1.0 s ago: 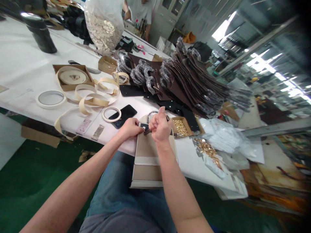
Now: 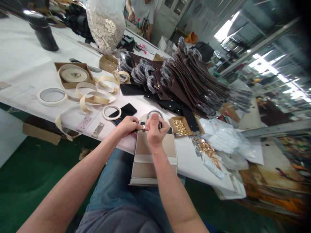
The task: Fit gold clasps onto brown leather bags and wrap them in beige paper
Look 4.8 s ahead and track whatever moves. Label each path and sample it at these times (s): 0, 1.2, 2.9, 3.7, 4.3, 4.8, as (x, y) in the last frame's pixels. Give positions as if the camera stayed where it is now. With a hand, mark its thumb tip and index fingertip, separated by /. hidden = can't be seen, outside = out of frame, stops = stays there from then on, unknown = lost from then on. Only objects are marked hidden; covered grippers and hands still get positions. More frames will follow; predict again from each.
dark metal hand tool: (154, 126) (153, 118) (195, 146) (195, 155) (195, 157) (195, 157)
left hand: (144, 128)/(138, 125) (146, 126)/(140, 128) (173, 137)/(171, 128) (172, 131)/(169, 128) (170, 129)/(169, 123) (171, 131)/(169, 126)
right hand: (153, 113)/(149, 128) (152, 101)/(150, 117) (198, 143)/(201, 141) (201, 150)/(198, 147) (207, 155)/(207, 152) (207, 160)/(208, 159)

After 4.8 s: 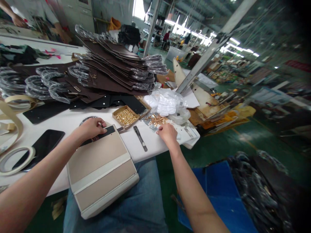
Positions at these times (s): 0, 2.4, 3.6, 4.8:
small metal clasp plate: (158, 130) hidden (105, 130) (103, 130)
right hand: (158, 132)/(159, 131) (107, 134)/(103, 135) (107, 133)/(106, 130) (108, 136)/(101, 134)

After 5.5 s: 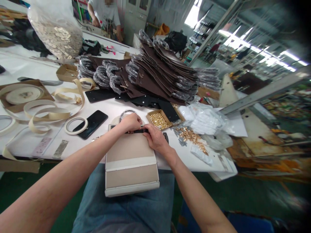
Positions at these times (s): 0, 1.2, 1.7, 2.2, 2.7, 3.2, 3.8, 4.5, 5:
dark metal hand tool: (166, 138) (168, 146) (160, 125) (147, 122) (151, 125) (149, 124) (148, 124) (145, 120) (149, 124)
right hand: (145, 133)/(142, 129) (163, 137)/(167, 138) (167, 108)/(162, 125) (148, 106)/(147, 121) (157, 112)/(155, 127) unknown

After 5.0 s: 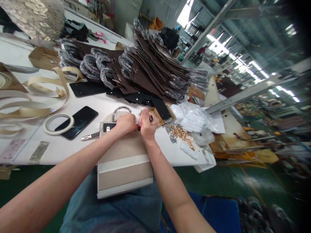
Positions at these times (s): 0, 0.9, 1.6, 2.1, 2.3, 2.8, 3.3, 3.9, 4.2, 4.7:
dark metal hand tool: (145, 123) (171, 133) (165, 140) (161, 139) stops
long beige paper tape strip: (12, 115) (12, 115) outside outside outside outside outside outside outside outside
left hand: (135, 126)/(134, 125) (135, 123)/(134, 117) outside outside outside outside outside outside outside outside
right hand: (149, 109)/(144, 124) (164, 119)/(166, 122) (159, 133)/(162, 130) (85, 117)/(88, 114) (47, 99)/(63, 87) (29, 41)/(44, 60) (5, 85)/(25, 67) outside outside (50, 91)/(53, 78)

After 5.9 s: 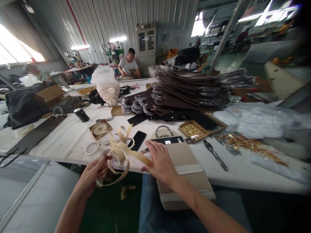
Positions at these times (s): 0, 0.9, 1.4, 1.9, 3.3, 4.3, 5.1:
long beige paper tape strip: (121, 153) (150, 153) (178, 140) (168, 144) (165, 157) (167, 155) (163, 143)
left hand: (106, 157)/(111, 159) (159, 183)/(158, 154) (179, 181)/(176, 165) (162, 155)/(167, 156) (164, 161)/(160, 154) (169, 154)/(162, 163) (165, 142)/(159, 146)
right hand: (141, 168)/(145, 144) (162, 140)/(154, 139) (195, 118)/(189, 116) (184, 150)/(180, 148) (175, 152)/(170, 157) (175, 151)/(175, 155) (171, 141)/(171, 143)

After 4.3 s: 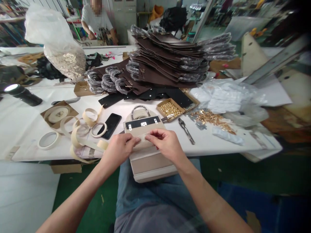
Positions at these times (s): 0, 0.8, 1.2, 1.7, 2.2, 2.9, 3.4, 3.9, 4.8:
long beige paper tape strip: (138, 140) (137, 125) (137, 125) (135, 128) (95, 119) (119, 150) (125, 149) (127, 133) (126, 135)
left hand: (139, 139)/(131, 150) (138, 124)/(132, 129) (138, 125)/(133, 129) (139, 126)/(132, 129) (97, 121)/(95, 137) (120, 153)/(124, 149) (127, 146)/(128, 156) unknown
right hand: (146, 135)/(147, 138) (146, 122)/(146, 124) (146, 123)/(150, 117) (141, 125)/(141, 124) (142, 123)/(142, 123) (119, 151)/(120, 160) (129, 141)/(130, 142) (128, 126)/(127, 127) (129, 130)/(128, 129)

